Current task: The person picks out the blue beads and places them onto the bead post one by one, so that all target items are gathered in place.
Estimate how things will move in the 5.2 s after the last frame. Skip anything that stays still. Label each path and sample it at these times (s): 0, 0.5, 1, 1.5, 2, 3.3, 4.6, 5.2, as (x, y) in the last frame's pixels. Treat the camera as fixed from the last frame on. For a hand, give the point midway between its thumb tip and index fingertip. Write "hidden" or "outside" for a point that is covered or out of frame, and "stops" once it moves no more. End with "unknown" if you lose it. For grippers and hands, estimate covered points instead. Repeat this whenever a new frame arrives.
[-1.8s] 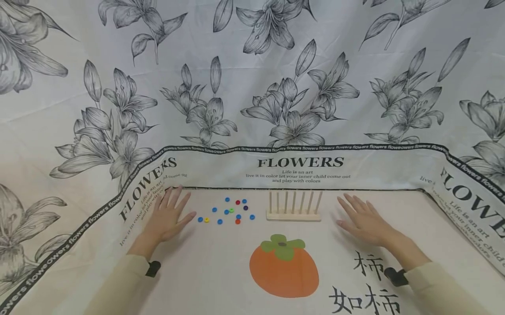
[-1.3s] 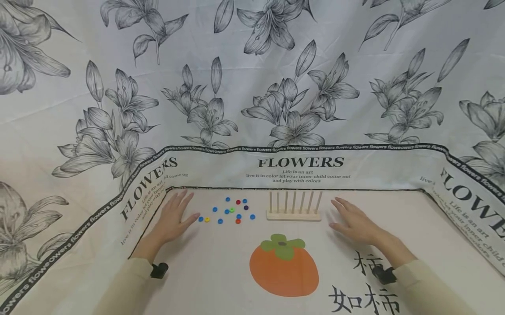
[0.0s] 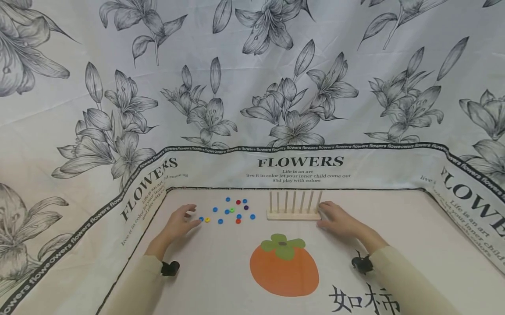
blue bead: (201, 220) (201, 220) (201, 220) (201, 220) (201, 220) (200, 222) (228, 213) (245, 213)
left hand: (207, 212) (208, 216) (209, 219) (210, 221) (211, 221) (210, 222) (239, 214) (255, 215)

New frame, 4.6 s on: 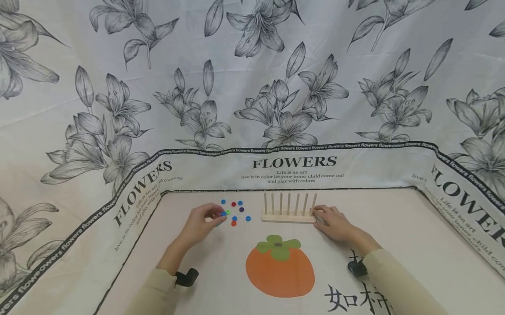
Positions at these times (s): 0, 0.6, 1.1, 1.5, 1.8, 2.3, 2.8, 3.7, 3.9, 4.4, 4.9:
blue bead: (223, 214) (240, 214) (256, 213) (269, 210) (275, 209) (287, 207) (297, 203) (310, 199) (312, 196) (315, 193) (316, 193)
left hand: (234, 215) (250, 216) (266, 214) (278, 213) (285, 210) (297, 208) (307, 204) (320, 199) (322, 196) (325, 192) (326, 191)

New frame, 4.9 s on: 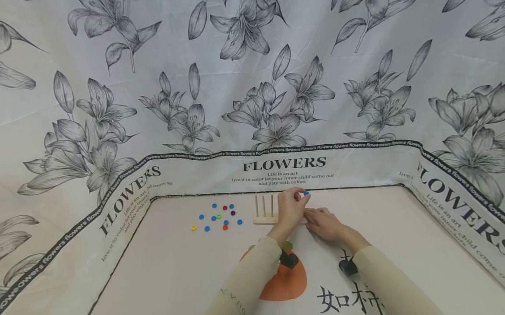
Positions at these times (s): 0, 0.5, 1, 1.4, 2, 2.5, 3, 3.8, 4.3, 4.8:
blue bead: (306, 193) (306, 197) (305, 199) (304, 206) (302, 216) stops
left hand: (315, 192) (315, 195) (314, 198) (313, 205) (300, 204) (275, 216) (234, 218) (211, 228) (215, 228) (215, 229)

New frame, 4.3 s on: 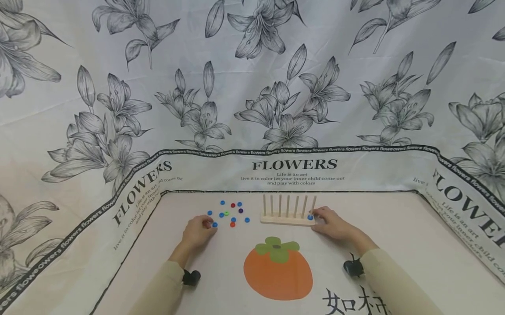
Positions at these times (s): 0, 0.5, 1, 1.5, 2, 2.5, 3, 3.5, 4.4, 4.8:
blue bead: (215, 225) (214, 225) (214, 226) (219, 226) (233, 224) (249, 221) (261, 218) (276, 215) (296, 206) (303, 202)
left hand: (223, 225) (223, 226) (223, 226) (228, 227) (243, 225) (258, 221) (271, 218) (285, 216) (305, 206) (313, 201)

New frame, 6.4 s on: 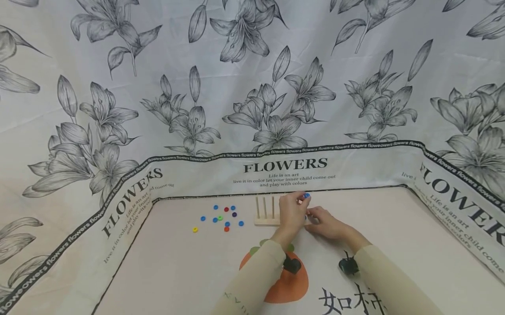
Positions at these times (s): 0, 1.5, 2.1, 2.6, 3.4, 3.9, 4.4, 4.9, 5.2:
blue bead: (306, 195) (306, 202) (304, 206) (304, 210) (303, 215) stops
left hand: (316, 194) (315, 202) (315, 205) (313, 204) (285, 204) (249, 209) (218, 212) (209, 213) (210, 217)

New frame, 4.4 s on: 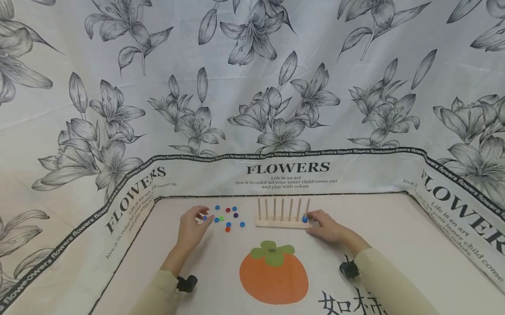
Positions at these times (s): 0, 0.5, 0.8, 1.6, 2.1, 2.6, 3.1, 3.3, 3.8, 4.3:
blue bead: (204, 218) (204, 218) (204, 218) (205, 219) (203, 216) (205, 212) (211, 212) (215, 212) (224, 212) (238, 213)
left hand: (220, 212) (211, 213) (212, 217) (213, 219) (211, 217) (215, 211) (221, 211) (225, 212) (236, 212) (248, 213)

